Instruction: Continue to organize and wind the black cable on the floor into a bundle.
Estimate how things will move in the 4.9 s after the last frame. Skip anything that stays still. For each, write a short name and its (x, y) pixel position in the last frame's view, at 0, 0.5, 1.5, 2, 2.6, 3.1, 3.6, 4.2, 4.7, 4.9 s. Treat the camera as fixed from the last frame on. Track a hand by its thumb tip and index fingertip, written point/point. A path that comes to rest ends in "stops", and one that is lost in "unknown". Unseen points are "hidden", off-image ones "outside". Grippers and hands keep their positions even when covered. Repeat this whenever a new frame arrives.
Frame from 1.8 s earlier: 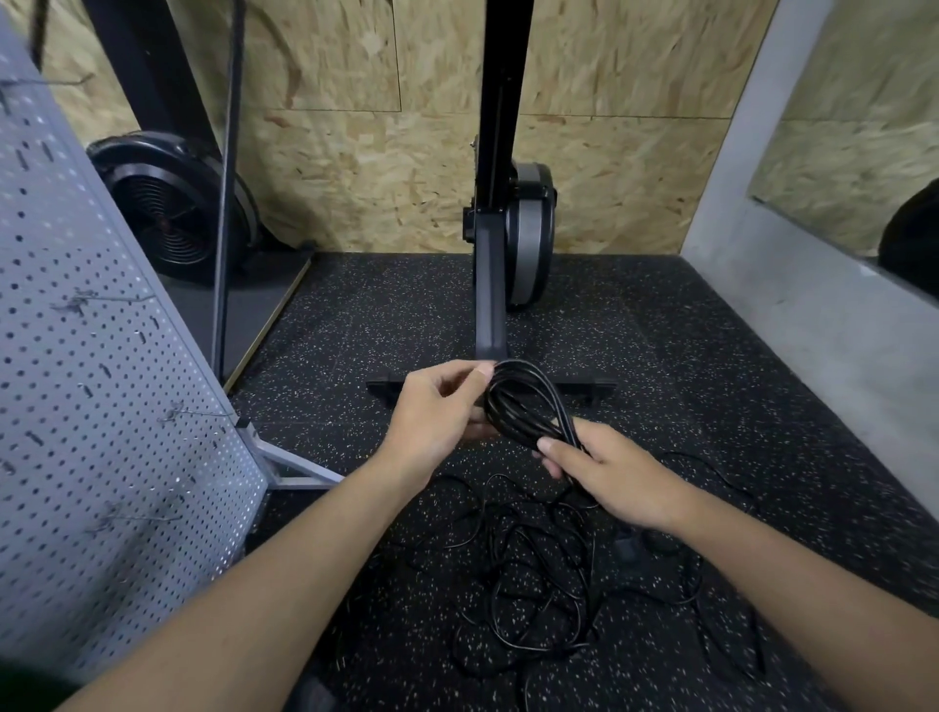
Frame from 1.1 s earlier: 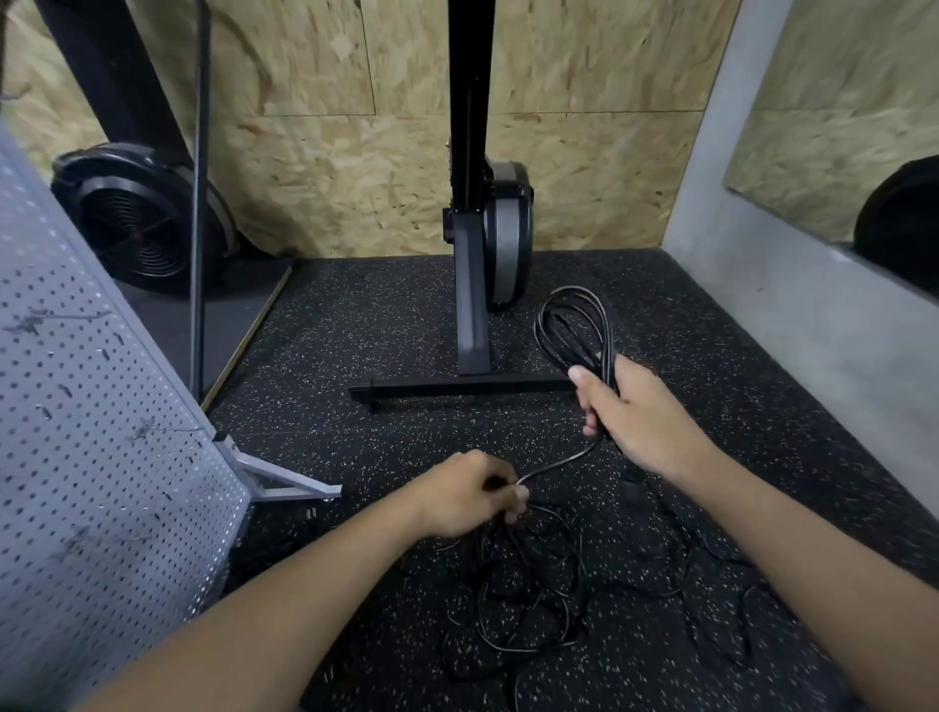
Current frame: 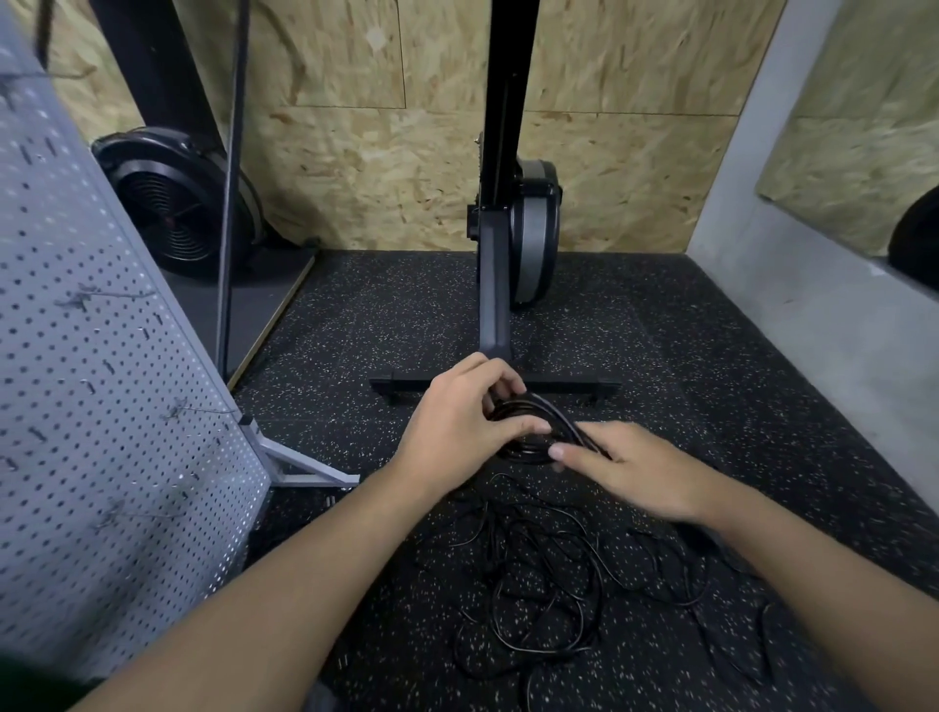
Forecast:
black power cable: (543, 429) (554, 423) (570, 435) (554, 401) (565, 383) (629, 356) (592, 407) (570, 435) (571, 404) (573, 400)
left hand: (552, 424)/(523, 395) (537, 434)/(528, 392) (493, 404)/(489, 401) (497, 397)/(518, 405) (495, 408)/(526, 403) (563, 474)/(551, 503) (589, 441)/(569, 423) (566, 427)/(539, 406) (527, 430)/(530, 431) (509, 401)/(515, 412)
right hand: (553, 447)/(558, 471) (574, 434)/(584, 467) (589, 454)/(588, 477) (562, 423)/(546, 408) (561, 397)/(549, 413) (623, 361)/(615, 387) (582, 412)/(583, 428) (566, 452)/(595, 476) (587, 412)/(578, 442) (584, 417)/(588, 440)

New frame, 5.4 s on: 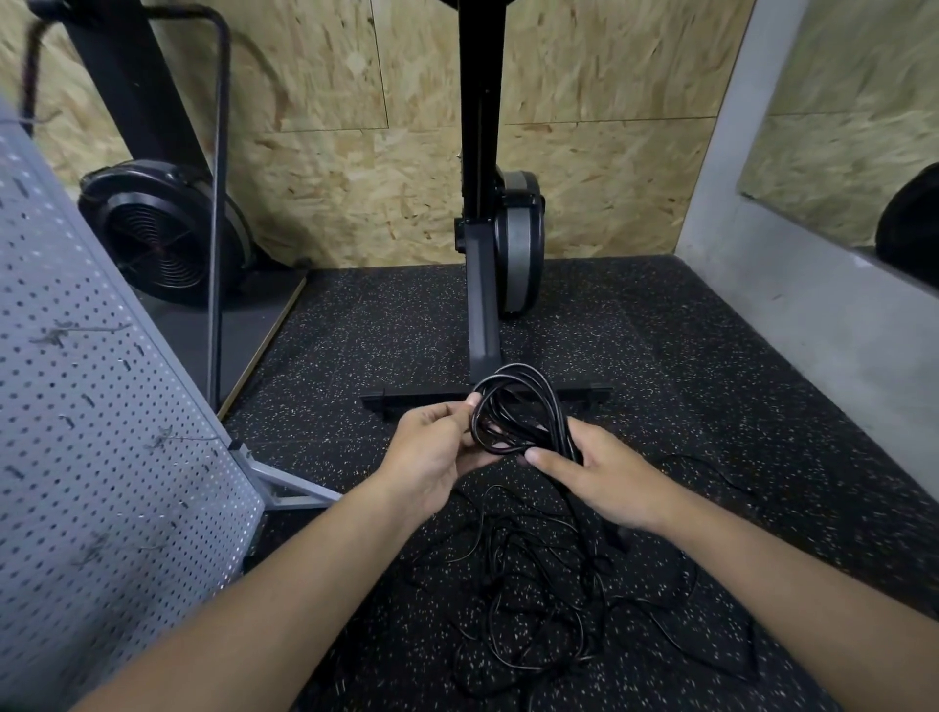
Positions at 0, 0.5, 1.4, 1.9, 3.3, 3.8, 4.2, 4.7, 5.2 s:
black power cable: (528, 417) (541, 410) (541, 419) (575, 382) (536, 461) (554, 450) (574, 443) (580, 396) (562, 393)
left hand: (480, 406)/(498, 419) (502, 402)/(496, 383) (498, 413)/(497, 415) (552, 534)/(574, 524) (553, 435)/(534, 421) (506, 424)/(527, 412) (505, 423)/(524, 446) (535, 439)/(543, 444) (528, 417)/(518, 412)
right hand: (525, 448)/(513, 420) (531, 438)/(537, 463) (533, 453)/(547, 471) (548, 394)/(546, 410) (524, 496)/(525, 477) (565, 470)/(553, 471) (590, 468)/(565, 459) (587, 423)/(559, 404) (556, 429)/(546, 441)

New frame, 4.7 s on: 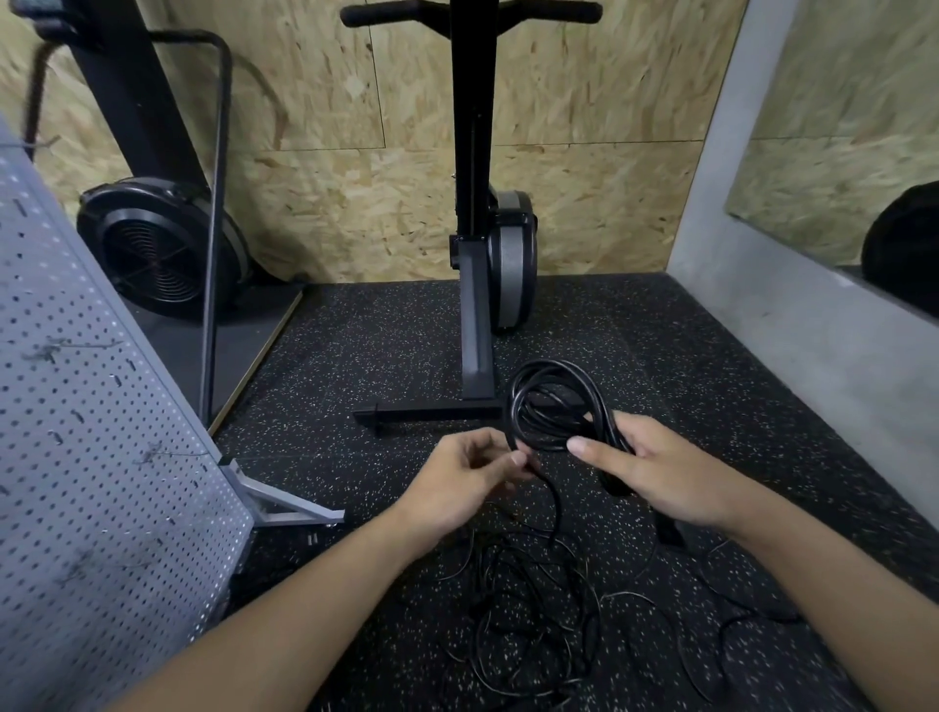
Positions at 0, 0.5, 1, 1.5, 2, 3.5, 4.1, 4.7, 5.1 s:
black power cable: (563, 414) (545, 411) (560, 399) (615, 379) (647, 351) (544, 419) (538, 417) (602, 379) (566, 415)
left hand: (520, 456)/(527, 461) (512, 435)/(502, 430) (527, 458)/(563, 483) (547, 517)/(544, 529) (517, 480)/(503, 500) (490, 433)/(486, 421) (489, 426)/(493, 404) (533, 514)/(531, 528) (549, 461)/(545, 456)
right hand: (568, 441)/(543, 421) (539, 446)/(531, 458) (538, 416)/(545, 440) (590, 385)/(584, 405) (625, 379)/(629, 385) (540, 457)/(530, 434) (527, 450)/(515, 433) (584, 402)/(582, 419) (574, 444)/(572, 442)

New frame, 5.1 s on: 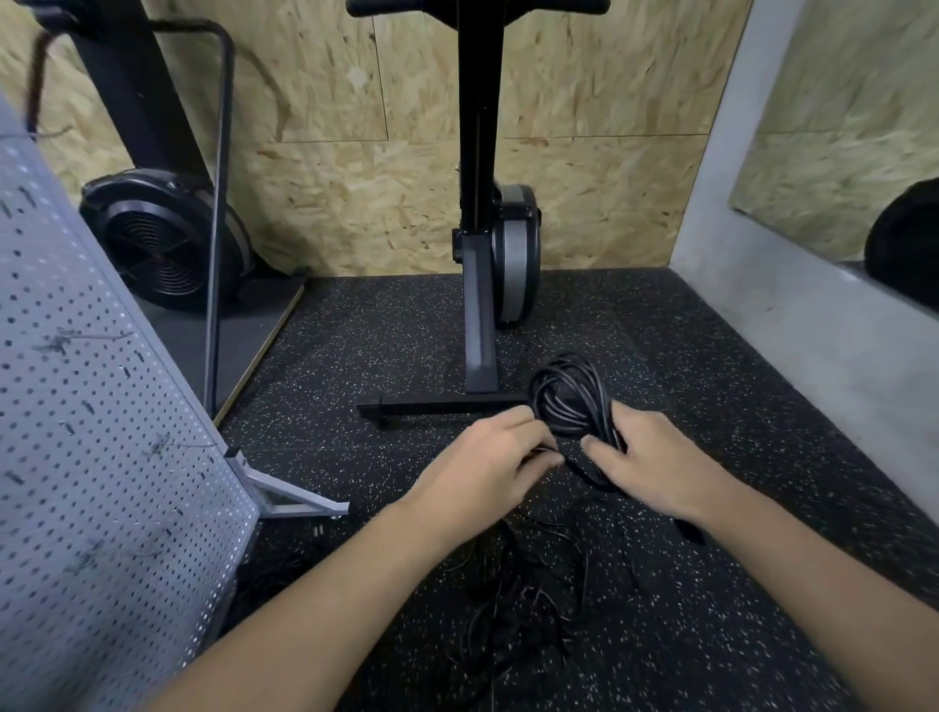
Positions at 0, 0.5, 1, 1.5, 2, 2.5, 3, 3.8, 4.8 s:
black power cable: (575, 408) (548, 445) (575, 404) (563, 413) (616, 384) (577, 436) (539, 451) (546, 438) (598, 419)
left hand: (558, 453)/(555, 448) (556, 434)/(525, 417) (516, 428)/(513, 448) (510, 379)/(512, 399) (558, 542)/(557, 547) (554, 450)/(537, 437) (508, 433)/(490, 427) (483, 414)/(492, 427) (552, 474)/(534, 471)
right hand: (582, 437)/(581, 435) (537, 476)/(550, 484) (567, 422)/(567, 444) (546, 442)/(540, 440) (591, 397)/(582, 410) (563, 442)/(562, 453) (539, 477)/(523, 458) (526, 469)/(518, 450) (581, 448)/(583, 430)

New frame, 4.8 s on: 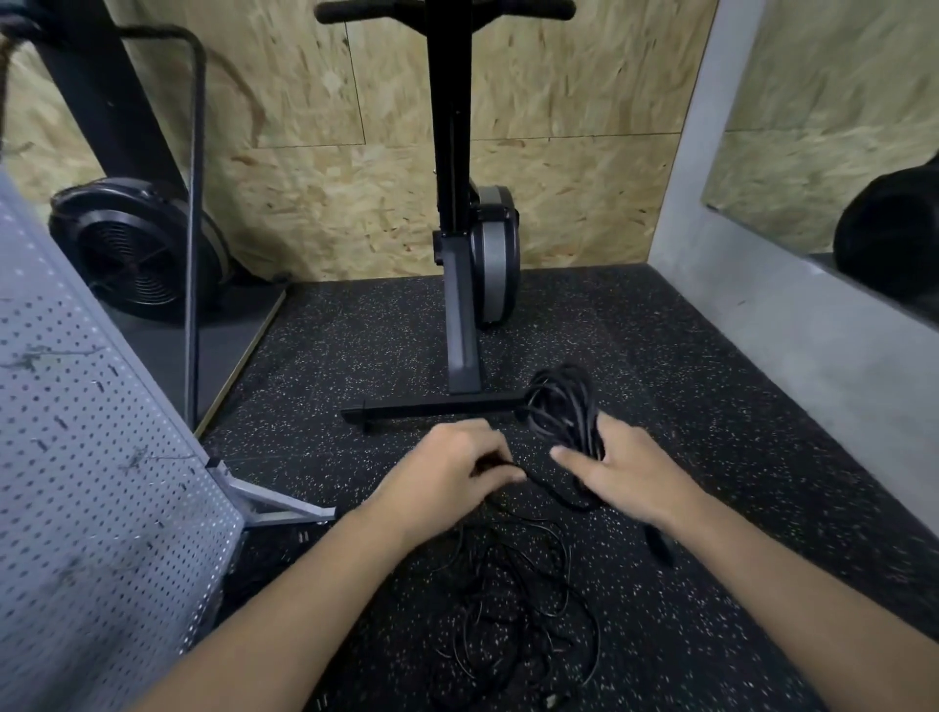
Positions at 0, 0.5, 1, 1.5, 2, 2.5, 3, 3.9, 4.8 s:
black power cable: (566, 417) (511, 457) (519, 424) (524, 421) (519, 419) (560, 380) (550, 416) (477, 505) (542, 451)
left hand: (523, 472)/(506, 469) (519, 464)/(484, 435) (446, 417)/(452, 425) (473, 417)/(477, 423) (474, 405)/(481, 415) (507, 512)/(510, 529) (529, 457)/(507, 444) (483, 451)/(463, 464) (541, 475)/(536, 470)
right hand: (550, 445)/(553, 427) (506, 497)/(512, 492) (509, 445)/(513, 457) (507, 454)/(511, 438) (494, 461)/(497, 426) (528, 394)/(534, 396) (533, 440)/(545, 436) (504, 540)/(517, 531) (569, 487)/(566, 451)

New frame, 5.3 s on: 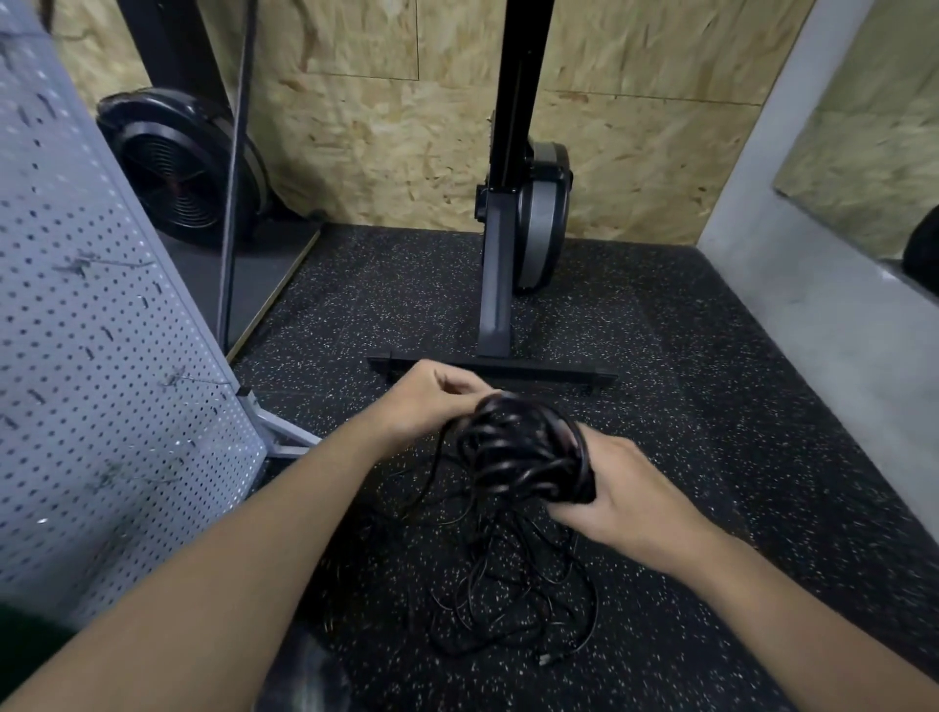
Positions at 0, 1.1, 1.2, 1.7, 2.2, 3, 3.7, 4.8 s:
black power cable: (522, 452) (554, 473) (539, 481) (550, 409) (606, 397) (534, 480) (599, 393) (556, 406)
left hand: (507, 407)/(502, 409) (572, 451)/(552, 432) (570, 461)/(531, 426) (512, 426)/(507, 454) (583, 454)/(577, 481) (549, 425)/(522, 426) (572, 456)/(561, 469) (515, 431)/(511, 456)
right hand: (538, 498)/(537, 474) (577, 485)/(559, 433) (563, 498)/(541, 455) (556, 454)/(563, 389) (616, 433)/(642, 402) (548, 512)/(530, 468) (608, 435)/(618, 387) (551, 450)/(586, 393)

